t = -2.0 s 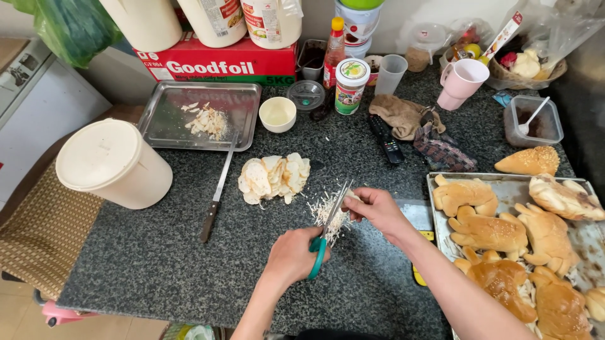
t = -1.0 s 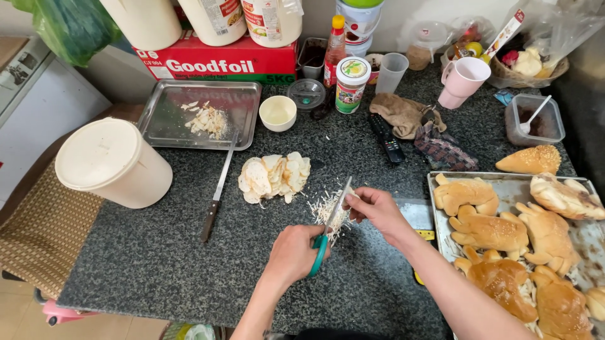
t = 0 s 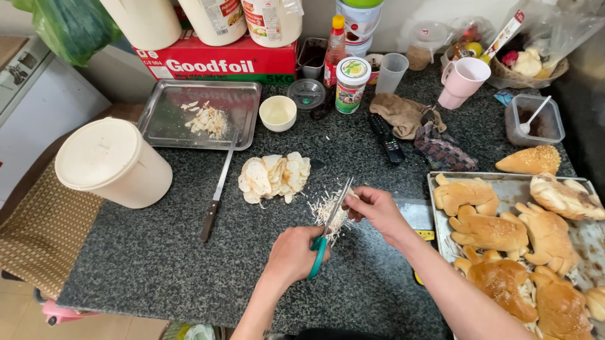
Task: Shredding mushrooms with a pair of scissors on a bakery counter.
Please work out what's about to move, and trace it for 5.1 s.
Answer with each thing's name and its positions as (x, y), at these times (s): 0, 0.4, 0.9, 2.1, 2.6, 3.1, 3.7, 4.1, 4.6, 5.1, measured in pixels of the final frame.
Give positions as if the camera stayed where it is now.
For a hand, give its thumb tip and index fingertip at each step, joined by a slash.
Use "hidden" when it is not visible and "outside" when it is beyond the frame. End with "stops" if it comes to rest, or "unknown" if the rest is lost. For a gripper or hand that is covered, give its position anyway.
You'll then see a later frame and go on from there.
left hand: (325, 254)/(325, 244) (323, 249)/(321, 240) (327, 253)/(323, 245) (324, 248)/(323, 232) (327, 253)/(324, 246) (325, 255)/(328, 237) (323, 250)/(319, 235) (326, 252)/(323, 242) stops
right hand: (347, 199)/(344, 204) (349, 198)/(344, 202) (348, 200)/(343, 203) (348, 197)/(343, 203) (347, 199)/(343, 203) (349, 198)/(344, 204) (351, 197)/(348, 191) (349, 199)/(343, 197) (349, 198)/(343, 198) (345, 202)/(341, 203)

